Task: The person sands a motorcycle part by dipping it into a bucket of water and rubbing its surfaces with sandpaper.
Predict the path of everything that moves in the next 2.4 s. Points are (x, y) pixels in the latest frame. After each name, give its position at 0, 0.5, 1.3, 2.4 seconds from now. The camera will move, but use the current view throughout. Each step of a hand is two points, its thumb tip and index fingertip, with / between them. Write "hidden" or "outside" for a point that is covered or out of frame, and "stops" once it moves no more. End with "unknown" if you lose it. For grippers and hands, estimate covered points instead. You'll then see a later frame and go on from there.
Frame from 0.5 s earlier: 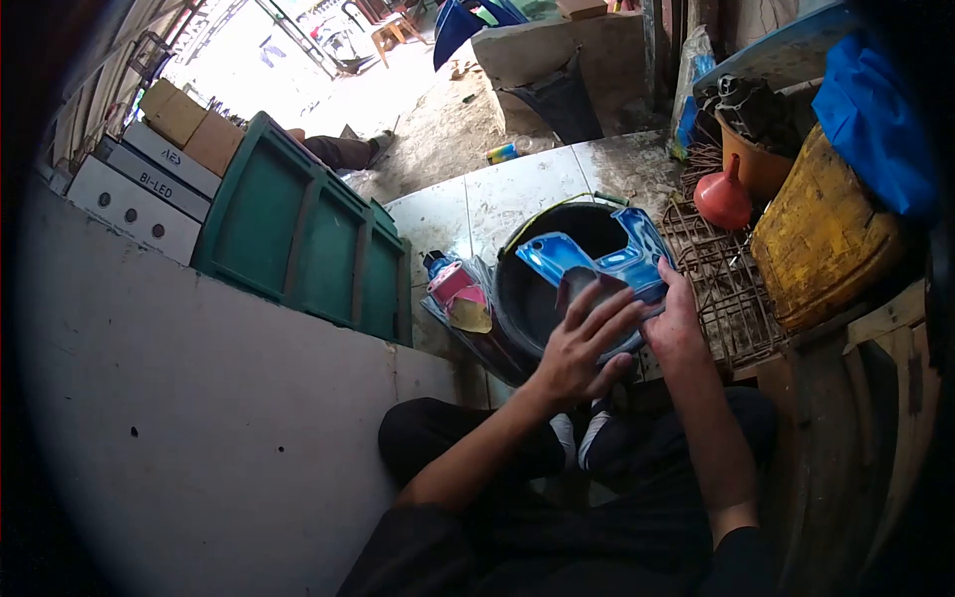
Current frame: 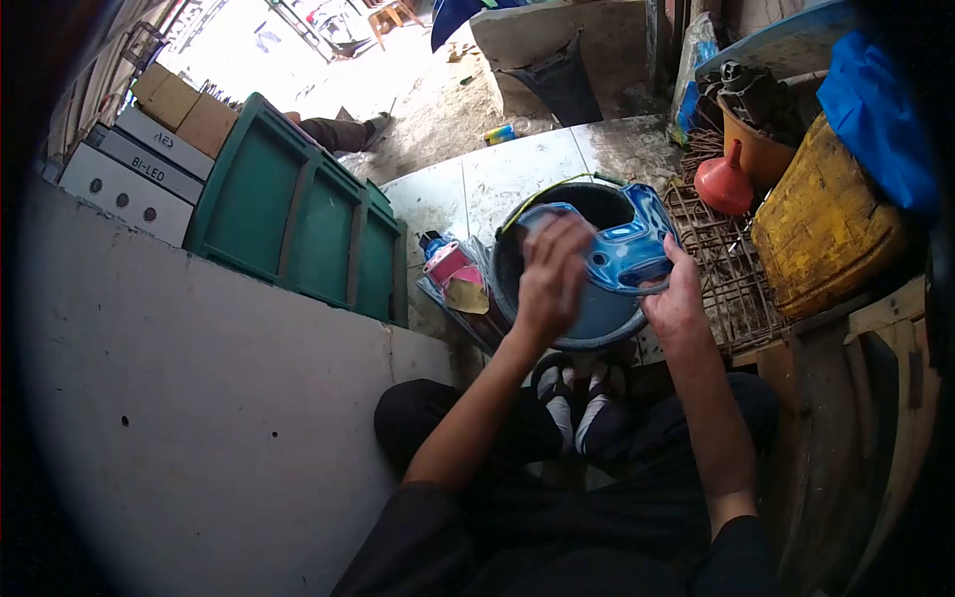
dark gray sandpaper piece: (549, 227) (583, 271) (591, 274) (575, 267)
left hand: (586, 264)/(588, 234) (617, 322)/(626, 287) (626, 335)/(635, 296) (603, 314)/(614, 285)

